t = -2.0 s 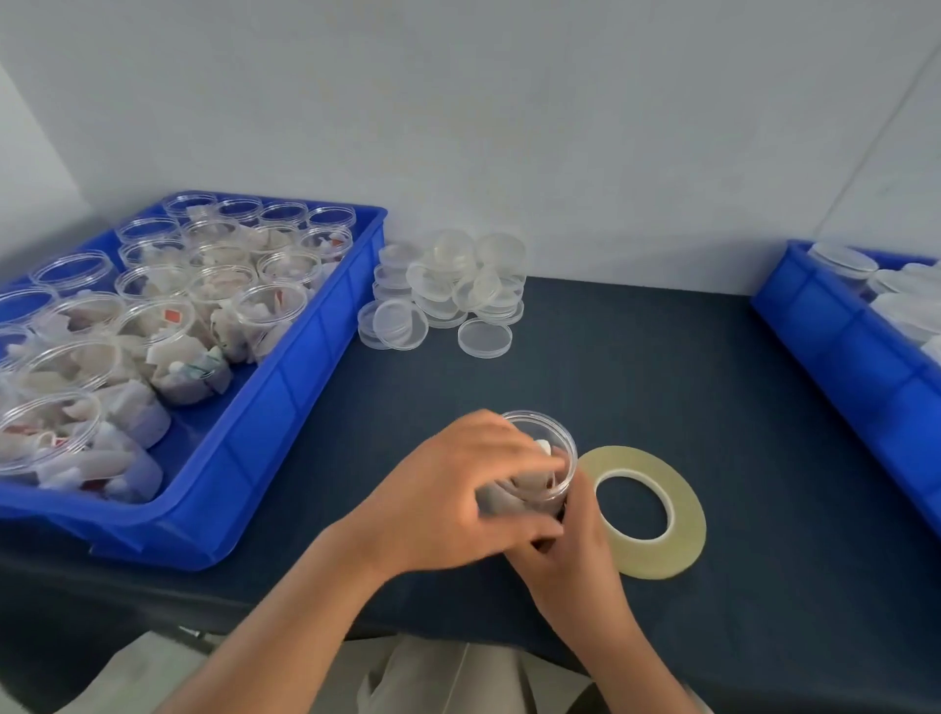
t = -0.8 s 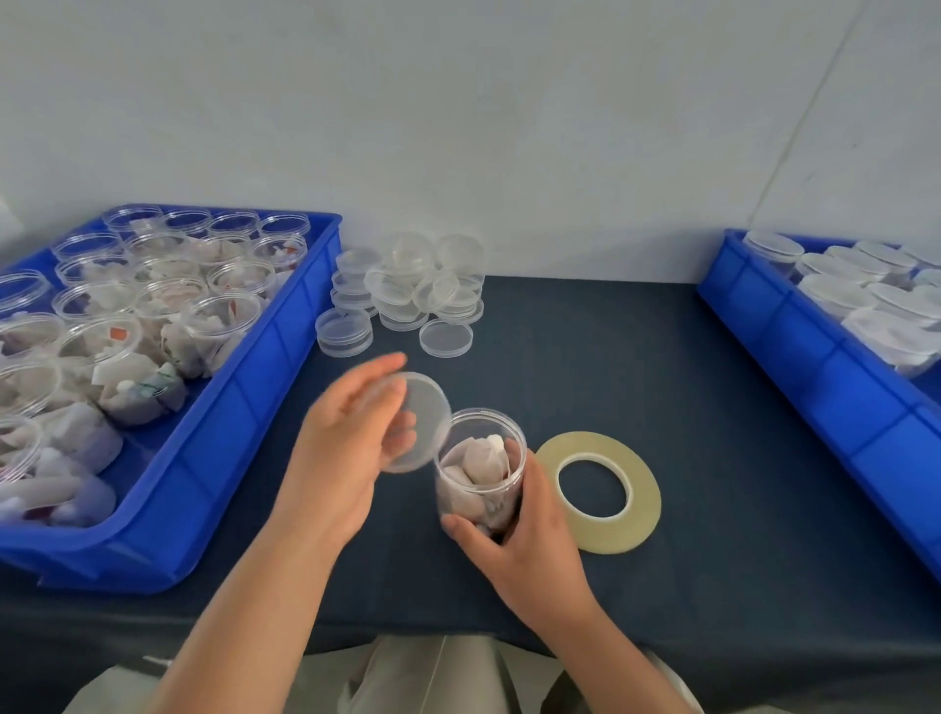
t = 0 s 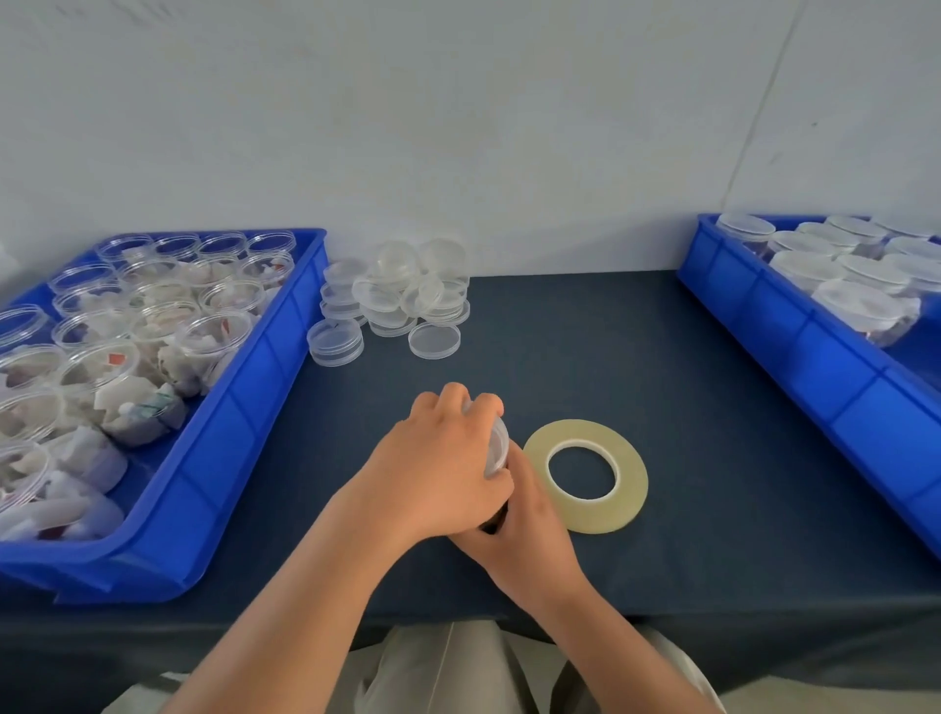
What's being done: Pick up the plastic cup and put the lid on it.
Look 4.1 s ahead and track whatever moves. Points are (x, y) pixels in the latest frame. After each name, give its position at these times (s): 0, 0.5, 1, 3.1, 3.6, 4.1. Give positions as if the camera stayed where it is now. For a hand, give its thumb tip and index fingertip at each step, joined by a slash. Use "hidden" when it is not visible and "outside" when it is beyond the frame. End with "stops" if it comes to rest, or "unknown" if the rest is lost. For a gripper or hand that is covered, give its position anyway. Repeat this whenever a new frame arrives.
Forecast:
round translucent lid: (478, 445) (482, 449) (484, 444) (468, 474) stops
left hand: (510, 462)/(497, 407) (516, 473)/(505, 446) (510, 452)/(504, 403) (507, 484)/(498, 460) (504, 496)/(505, 470) (500, 499)/(504, 469)

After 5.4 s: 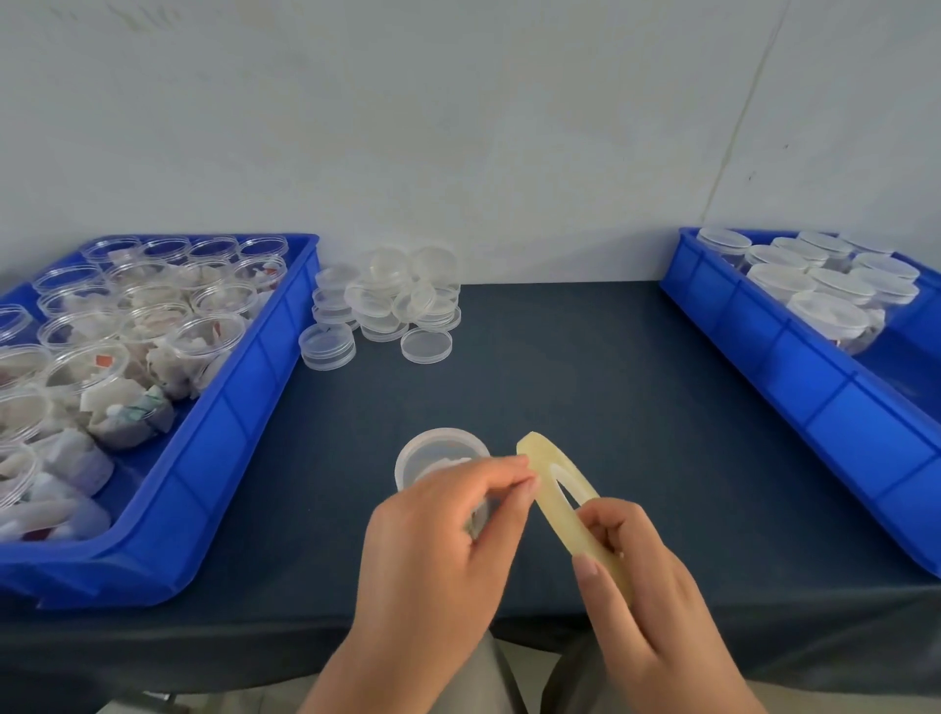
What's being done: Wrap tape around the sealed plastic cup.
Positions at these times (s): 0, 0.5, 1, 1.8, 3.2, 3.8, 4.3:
clear plastic cup of tea bags: (444, 486) (444, 486) (444, 486) (464, 519) (463, 518) (446, 543) (457, 573)
round translucent lid: (443, 461) (443, 461) (443, 461) (467, 454) (467, 453) (458, 460) (472, 478)
yellowish tape roll: (570, 508) (567, 618) (594, 529) (550, 492) (540, 474) hidden hidden
left hand: (532, 480)/(538, 472) (575, 552)/(568, 566) (529, 542)/(525, 534) (467, 475)/(427, 408) (496, 467)/(454, 417) (448, 458)/(453, 443) (440, 460)/(494, 474)
right hand: (571, 566)/(566, 534) (572, 604)/(542, 505) (560, 560)/(543, 570) (531, 496)/(524, 518) (500, 473)/(506, 493) (534, 479)/(511, 468) (514, 491)/(496, 478)

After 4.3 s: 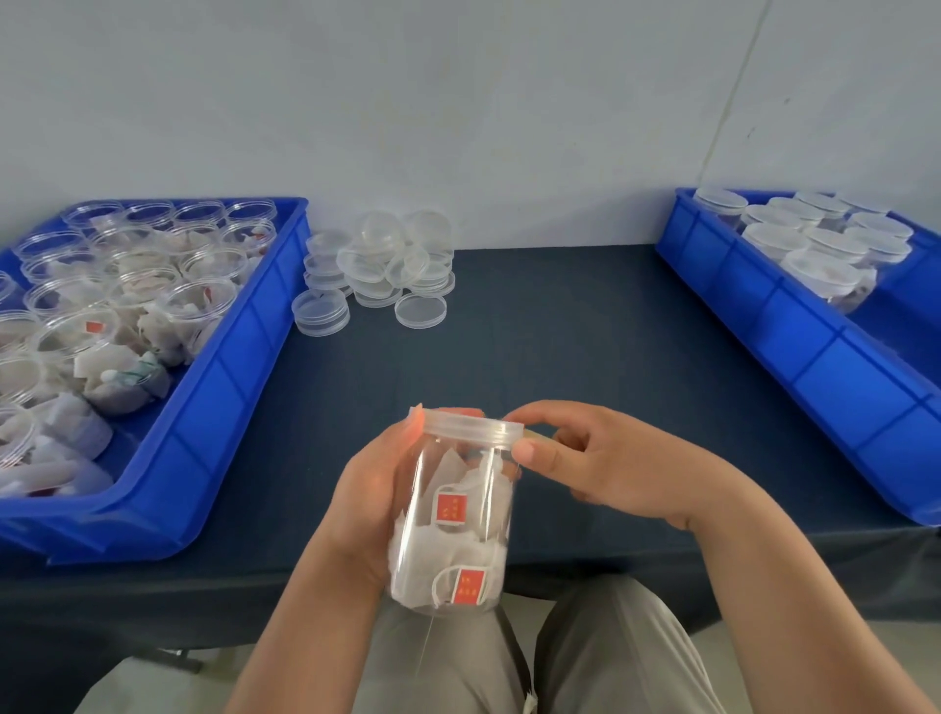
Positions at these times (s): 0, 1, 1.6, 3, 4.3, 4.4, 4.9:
clear plastic cup of tea bags: (456, 515) (466, 500) (454, 523) (449, 522) (441, 506) (434, 508) (446, 520)
round translucent lid: (469, 427) (470, 428) (457, 435) (465, 436) (447, 435) (440, 432) (460, 444)
yellowish tape roll: hidden (544, 467) (536, 435) (534, 444) (529, 474) (528, 477) (542, 443)
left hand: (437, 409)/(490, 427) (465, 430)/(451, 412) (426, 408)/(489, 450) (437, 410)/(477, 434) (469, 460)/(422, 371) (453, 450)/(416, 374) (455, 448)/(455, 416)
right hand: (510, 437)/(492, 430) (489, 492)/(491, 432) (506, 445)/(494, 423) (532, 456)/(507, 421) (508, 494)/(500, 439) (519, 484)/(501, 456) (521, 457)/(511, 468)

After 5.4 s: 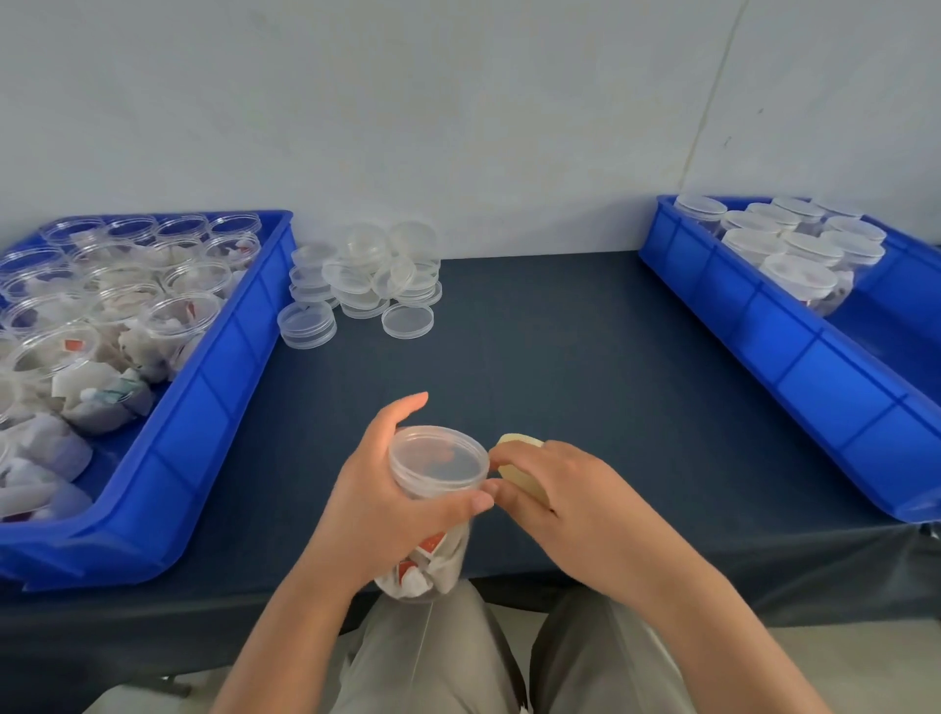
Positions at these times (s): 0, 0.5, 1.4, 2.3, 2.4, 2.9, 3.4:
clear plastic cup of tea bags: (429, 523) (428, 520) (423, 510) (457, 561) (453, 563) (460, 546) (461, 522)
round translucent lid: (438, 458) (433, 461) (402, 441) (453, 466) (450, 471) (453, 456) (456, 438)
yellowish tape roll: (525, 470) (519, 480) (580, 441) (570, 447) stops
left hand: (486, 506)/(433, 395) (491, 501)/(427, 413) (441, 459)/(391, 389) (437, 440)/(448, 415) (434, 442)/(448, 418) (430, 425)/(453, 411) (386, 389)/(445, 388)
right hand: (488, 481)/(482, 477) (494, 484)/(477, 491) (523, 458)/(516, 412) (455, 471)/(441, 431) (468, 472)/(446, 433) (478, 458)/(458, 409) (492, 430)/(463, 404)

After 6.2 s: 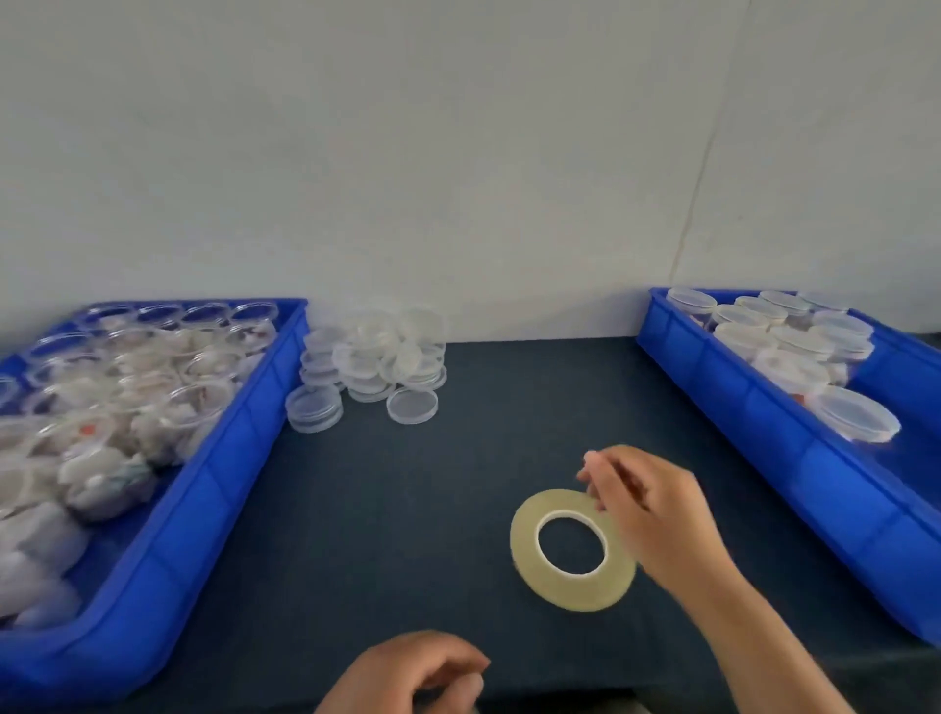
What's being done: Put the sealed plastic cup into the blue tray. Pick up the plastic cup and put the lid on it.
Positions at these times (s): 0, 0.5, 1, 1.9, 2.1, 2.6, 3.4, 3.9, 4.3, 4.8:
clear plastic cup of tea bags: (197, 421) (197, 421) (190, 425) (458, 550) (454, 552) (452, 553) (451, 550) (450, 555) (451, 553) (462, 569)
round translucent lid: (412, 405) (412, 405) (412, 405) (412, 405) (412, 405) (415, 408) (332, 543) (372, 546) (347, 517) (453, 530)

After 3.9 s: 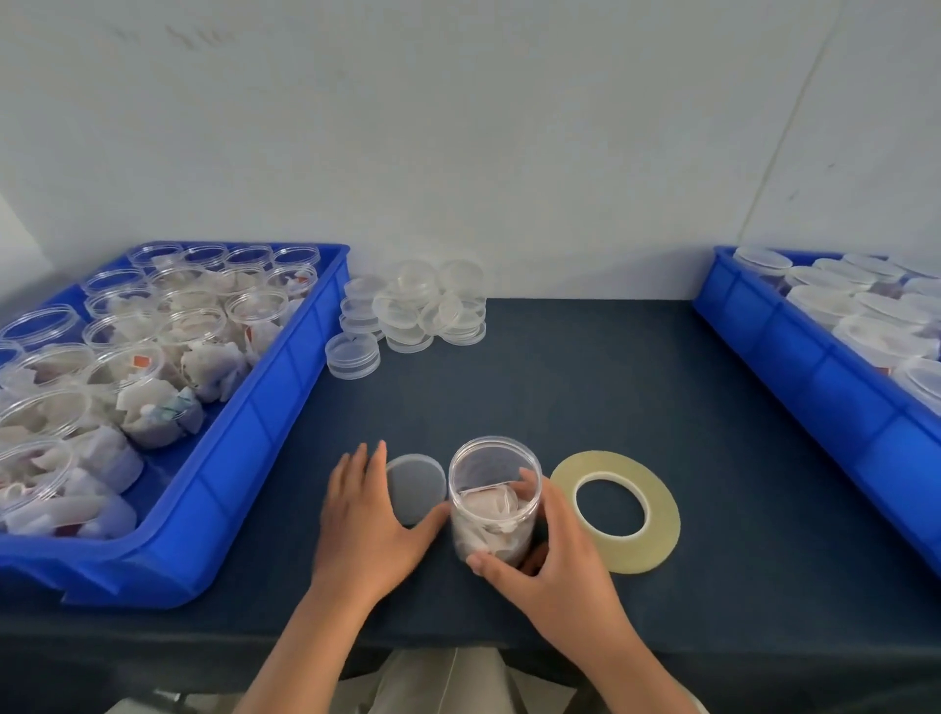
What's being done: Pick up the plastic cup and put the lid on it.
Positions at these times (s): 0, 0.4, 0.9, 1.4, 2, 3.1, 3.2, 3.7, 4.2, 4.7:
clear plastic cup of tea bags: (494, 502) (495, 501) (505, 518) (495, 526) (485, 534) (507, 516) stops
round translucent lid: (413, 489) (390, 457) (501, 475) (494, 453) (494, 485) (498, 474) (498, 473) (501, 477) stops
left hand: (443, 501)/(371, 437) (396, 458)/(371, 426) (531, 496)/(540, 412) (571, 490)/(515, 445) (543, 513)/(552, 511) (558, 490)/(525, 435) (553, 490)/(516, 434) (541, 498)/(532, 447) (544, 510)/(536, 448) (558, 501)/(524, 432)
right hand: (468, 564)/(507, 477) (462, 573)/(512, 468) (453, 562)/(497, 485) (479, 546)/(491, 516) (452, 560)/(490, 485) (456, 560)/(488, 492) (460, 560)/(489, 498) (456, 561)/(499, 487) (448, 563)/(491, 500) (458, 556)/(489, 509)

